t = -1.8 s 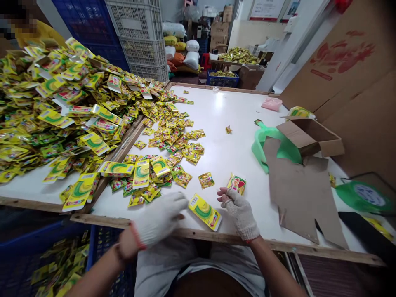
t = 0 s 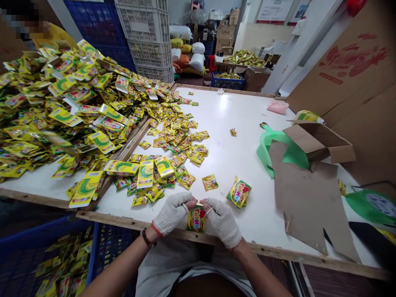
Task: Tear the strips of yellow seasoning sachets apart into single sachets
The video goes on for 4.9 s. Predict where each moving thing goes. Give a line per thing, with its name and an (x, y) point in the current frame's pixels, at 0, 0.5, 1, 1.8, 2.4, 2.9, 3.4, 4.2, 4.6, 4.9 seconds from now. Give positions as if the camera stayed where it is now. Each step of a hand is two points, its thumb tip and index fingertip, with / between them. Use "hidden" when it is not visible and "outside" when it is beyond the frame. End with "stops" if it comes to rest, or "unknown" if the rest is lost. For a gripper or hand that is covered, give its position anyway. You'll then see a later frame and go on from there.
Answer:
small yellow printed carton: (239, 192) (239, 192) (235, 195) (204, 218) (203, 218) (204, 221) hidden hidden hidden hidden
small yellow printed carton: hidden hidden hidden (241, 191) (241, 191) (241, 191) (237, 199) (210, 220) stops
left hand: (196, 202)/(197, 206) (197, 214)/(201, 216) unknown
right hand: (205, 205)/(200, 203) (207, 218)/(199, 207) (240, 191)/(239, 177) (215, 211)/(211, 204) (210, 203)/(204, 203) (212, 222)/(204, 210) (238, 188)/(236, 179) (220, 209)/(217, 205) (218, 206)/(214, 197) (217, 208)/(211, 203)

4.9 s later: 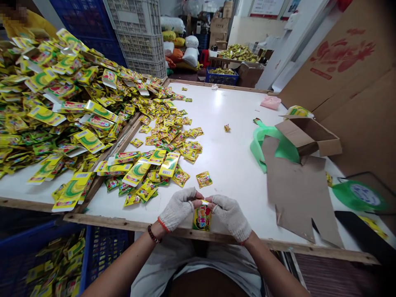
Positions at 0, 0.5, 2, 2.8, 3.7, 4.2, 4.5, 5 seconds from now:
small yellow printed carton: (170, 164) (170, 164) (175, 188) (197, 215) (196, 218) hidden hidden hidden
small yellow printed carton: (137, 172) (137, 172) (137, 172) (137, 172) (137, 172) (137, 173) (170, 208) (197, 211)
left hand: (201, 202)/(203, 200) (201, 214)/(205, 212) (177, 179)/(179, 171) (194, 202)/(195, 193) (190, 211)/(196, 214) (145, 172)/(138, 157) (173, 195)/(170, 200) (197, 204)/(191, 196)
right hand: (211, 205)/(205, 200) (213, 216)/(204, 209) (195, 190)/(192, 187) (203, 200)/(201, 195) (207, 213)/(200, 205) (148, 252)/(137, 237) (187, 212)/(178, 198) (206, 208)/(206, 195)

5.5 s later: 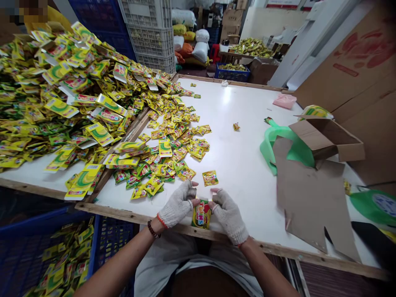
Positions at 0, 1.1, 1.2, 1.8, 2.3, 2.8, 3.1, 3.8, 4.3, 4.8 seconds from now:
small yellow printed carton: (201, 213) (188, 214) (153, 225) hidden hidden hidden hidden hidden hidden hidden
small yellow printed carton: (165, 148) (165, 148) (165, 148) (171, 144) (203, 210) (207, 214) (206, 213) (201, 215) hidden hidden
left hand: (200, 200)/(201, 191) (179, 207)/(177, 214) (158, 207)/(154, 213) (163, 151)/(171, 150) (198, 201)/(192, 194) (204, 201)/(206, 195) (204, 199)/(206, 199) (198, 215)/(204, 209) (134, 154)/(137, 145) (178, 198)/(186, 197)
right hand: (211, 201)/(208, 193) (211, 207)/(206, 201) (211, 202)/(207, 195) (203, 201)/(202, 192) (208, 204)/(209, 197) (214, 206)/(210, 204) (212, 200)/(207, 194) (213, 214)/(206, 205) (150, 259)/(140, 243) (202, 197)/(201, 184)

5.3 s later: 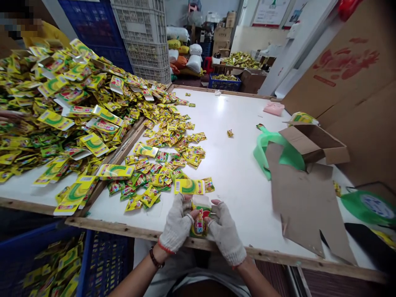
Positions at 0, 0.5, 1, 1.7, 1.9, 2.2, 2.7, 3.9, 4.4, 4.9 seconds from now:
small yellow printed carton: (189, 186) (189, 186) (189, 186) (189, 186) (189, 186) (189, 186) (201, 186) (201, 225) (201, 225) (138, 237)
left hand: (199, 210)/(194, 201) (197, 213)/(197, 206) (200, 209)/(200, 213) (190, 197)/(194, 189) (198, 212)/(200, 205) (194, 203)/(195, 205) (198, 196)/(200, 183) (199, 208)/(199, 208) (198, 213)/(200, 220) (140, 179)/(150, 170)
right hand: (206, 218)/(207, 203) (207, 210)/(203, 203) (206, 210)/(200, 207) (207, 216)/(199, 207) (206, 219)/(201, 204) (206, 212)/(204, 205) (181, 250)/(174, 243) (210, 209)/(205, 206) (212, 217)/(204, 212) (176, 228)/(169, 221)

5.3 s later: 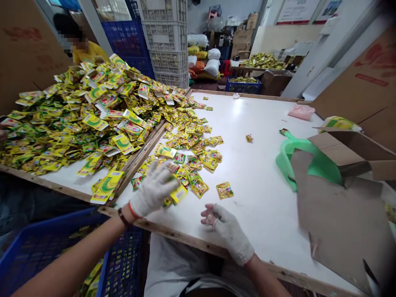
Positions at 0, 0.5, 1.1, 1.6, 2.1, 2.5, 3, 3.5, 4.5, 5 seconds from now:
small yellow printed carton: (175, 191) (233, 217) (228, 215) (219, 213) (217, 226) (217, 227) (218, 230) (216, 228) outside hidden
small yellow printed carton: (107, 186) (107, 186) (107, 186) (107, 186) (107, 186) (107, 186) (107, 186) (107, 186) (111, 180) (209, 216)
left hand: (170, 187)/(180, 184) (222, 207)/(214, 193) (223, 221)/(221, 205) (219, 205)/(213, 192) (213, 218)/(210, 206) (215, 216)/(215, 216) (215, 221)/(214, 217) (217, 214)/(218, 215) (117, 184)/(110, 172) (200, 211)/(198, 211)
right hand: (207, 216)/(204, 208) (226, 209)/(216, 212) (232, 209)/(233, 205) (224, 211)/(231, 204) (227, 219)/(224, 218) (225, 217)/(224, 199) (226, 217)/(219, 214) (225, 218)/(217, 212) (171, 270)/(161, 252) (214, 222)/(210, 216)

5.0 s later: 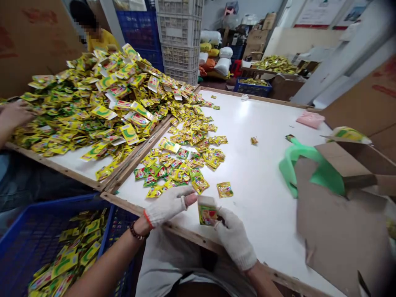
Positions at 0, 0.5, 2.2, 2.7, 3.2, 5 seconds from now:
small yellow printed carton: (207, 212) (215, 221) hidden hidden hidden hidden
small yellow printed carton: hidden hidden hidden (186, 157) (190, 154) (211, 223)
left hand: (200, 205)/(198, 205) (212, 213)/(212, 208) (169, 149)/(174, 140) (195, 188)/(198, 183) (188, 158)/(192, 151) (207, 225)/(207, 227)
right hand: (213, 218)/(208, 212) (225, 219)/(223, 212) unknown

